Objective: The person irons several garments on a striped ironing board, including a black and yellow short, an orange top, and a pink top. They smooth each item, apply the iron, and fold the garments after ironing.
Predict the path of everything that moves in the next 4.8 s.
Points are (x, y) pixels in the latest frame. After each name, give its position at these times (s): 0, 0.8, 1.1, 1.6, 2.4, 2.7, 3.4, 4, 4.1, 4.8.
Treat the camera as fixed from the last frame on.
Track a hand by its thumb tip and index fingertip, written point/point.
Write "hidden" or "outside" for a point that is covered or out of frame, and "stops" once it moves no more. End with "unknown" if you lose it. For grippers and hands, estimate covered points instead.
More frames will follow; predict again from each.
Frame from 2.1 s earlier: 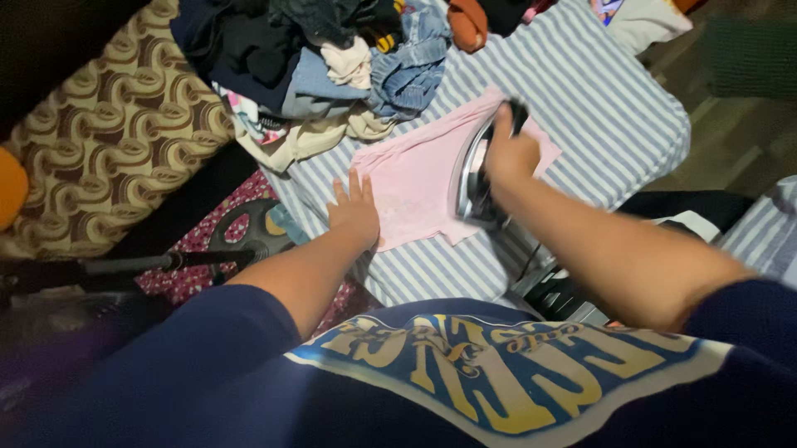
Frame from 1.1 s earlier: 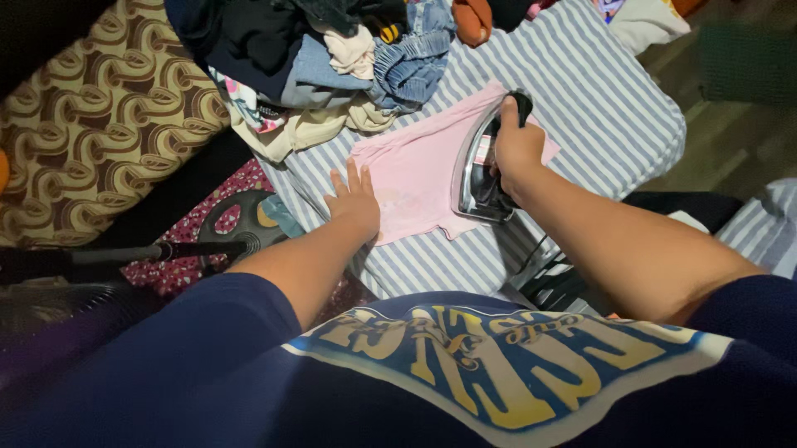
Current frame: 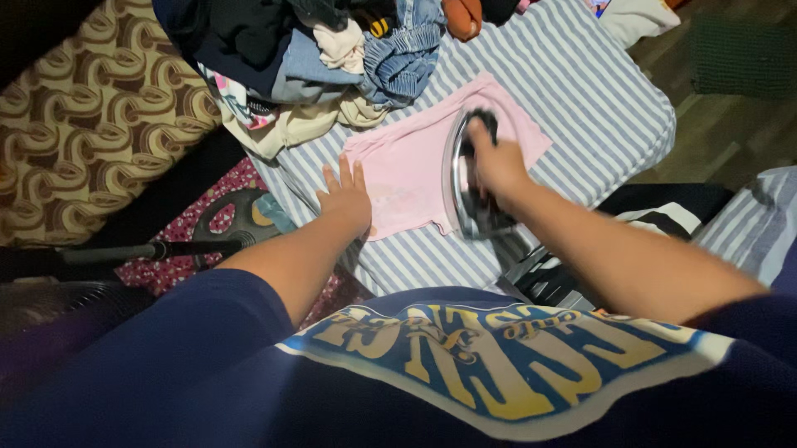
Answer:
black and silver clothes iron: (474, 174) (461, 202) (465, 212) (469, 228) (464, 222) (426, 197) (481, 175) (482, 198) (481, 172) (501, 166)
right hand: (473, 126)/(472, 167) (445, 169)/(451, 191) (453, 181)/(461, 206) (449, 199)/(458, 216) (445, 195)/(454, 218) (406, 172)/(420, 192) (483, 128)/(486, 165) (482, 152)/(485, 189) (483, 125)/(482, 161) (495, 121)/(503, 151)

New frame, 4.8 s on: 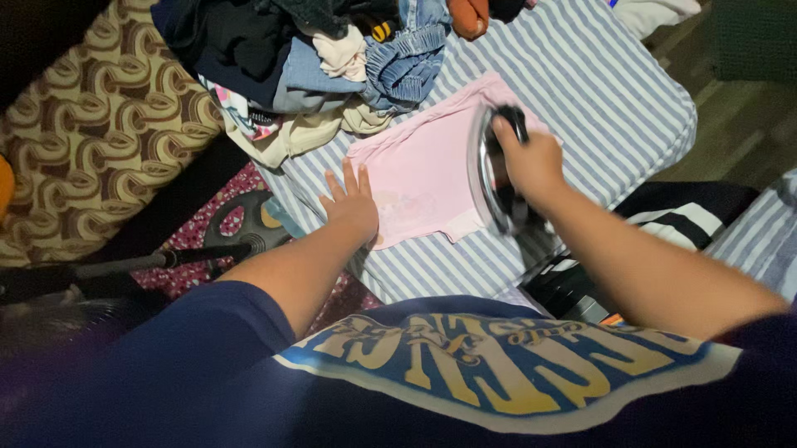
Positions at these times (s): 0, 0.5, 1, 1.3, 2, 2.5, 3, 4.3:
black and silver clothes iron: (504, 169) (552, 185) (549, 157) (514, 189) (486, 218) (440, 202) (416, 202) (485, 224)
left hand: (373, 247)/(358, 165) (376, 244)/(358, 164) (376, 244)/(359, 164) (375, 243)/(360, 163) (380, 241)/(359, 160) (378, 239)/(358, 170) (344, 186)/(331, 172) (382, 241)/(371, 175)
right hand: (496, 124)/(507, 154) (551, 145)/(567, 177) (541, 106)/(551, 140) (503, 171)/(513, 177) (466, 202)/(483, 219) (412, 180)/(432, 198) (388, 183)/(409, 194) (480, 182)/(491, 209)

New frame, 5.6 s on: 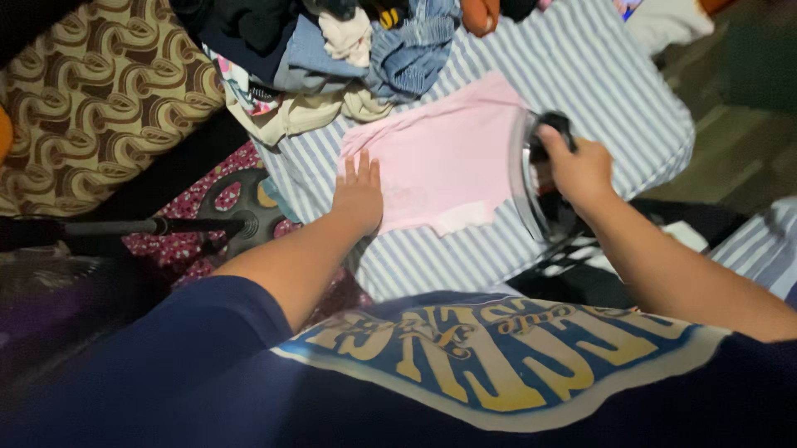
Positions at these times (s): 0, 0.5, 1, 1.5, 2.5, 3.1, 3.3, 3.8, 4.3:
black and silver clothes iron: (545, 175) (528, 160) (522, 159) (541, 140) (576, 142) (440, 167) (465, 197) (450, 192) (471, 219)
left hand: (370, 199)/(371, 157) (376, 195)/(374, 161) (379, 193)/(378, 162) (380, 195)/(382, 162) (378, 206)/(379, 159) (394, 214)/(358, 198) (378, 208)/(352, 200) (373, 209)/(353, 206) (373, 195)/(352, 190)
right hand: (542, 129)/(550, 158) (516, 126)/(526, 149) (502, 131)/(512, 143) (518, 124)/(529, 139) (554, 116)/(571, 137) (405, 158)/(424, 167) (432, 189)/(452, 194) (427, 179)/(439, 184) (445, 212)/(460, 213)

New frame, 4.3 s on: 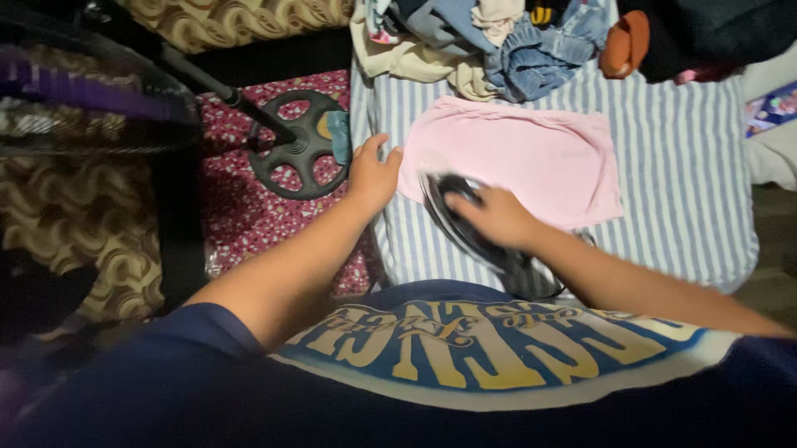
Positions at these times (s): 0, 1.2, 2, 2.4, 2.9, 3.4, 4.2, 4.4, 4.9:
black and silver clothes iron: (470, 219) (525, 185) (552, 191) (483, 187) (477, 212) (469, 166) (468, 170) (470, 175) (471, 198)
left hand: (397, 150)/(381, 137) (400, 205)/(406, 140) stops
right hand: (451, 197)/(464, 210) (543, 141)/(533, 176) (573, 147)/(561, 184) (468, 159)/(479, 183) (471, 176)/(473, 200) (465, 120)/(467, 158) (462, 127)/(466, 158) (464, 136)/(465, 166) (461, 162)/(466, 188)

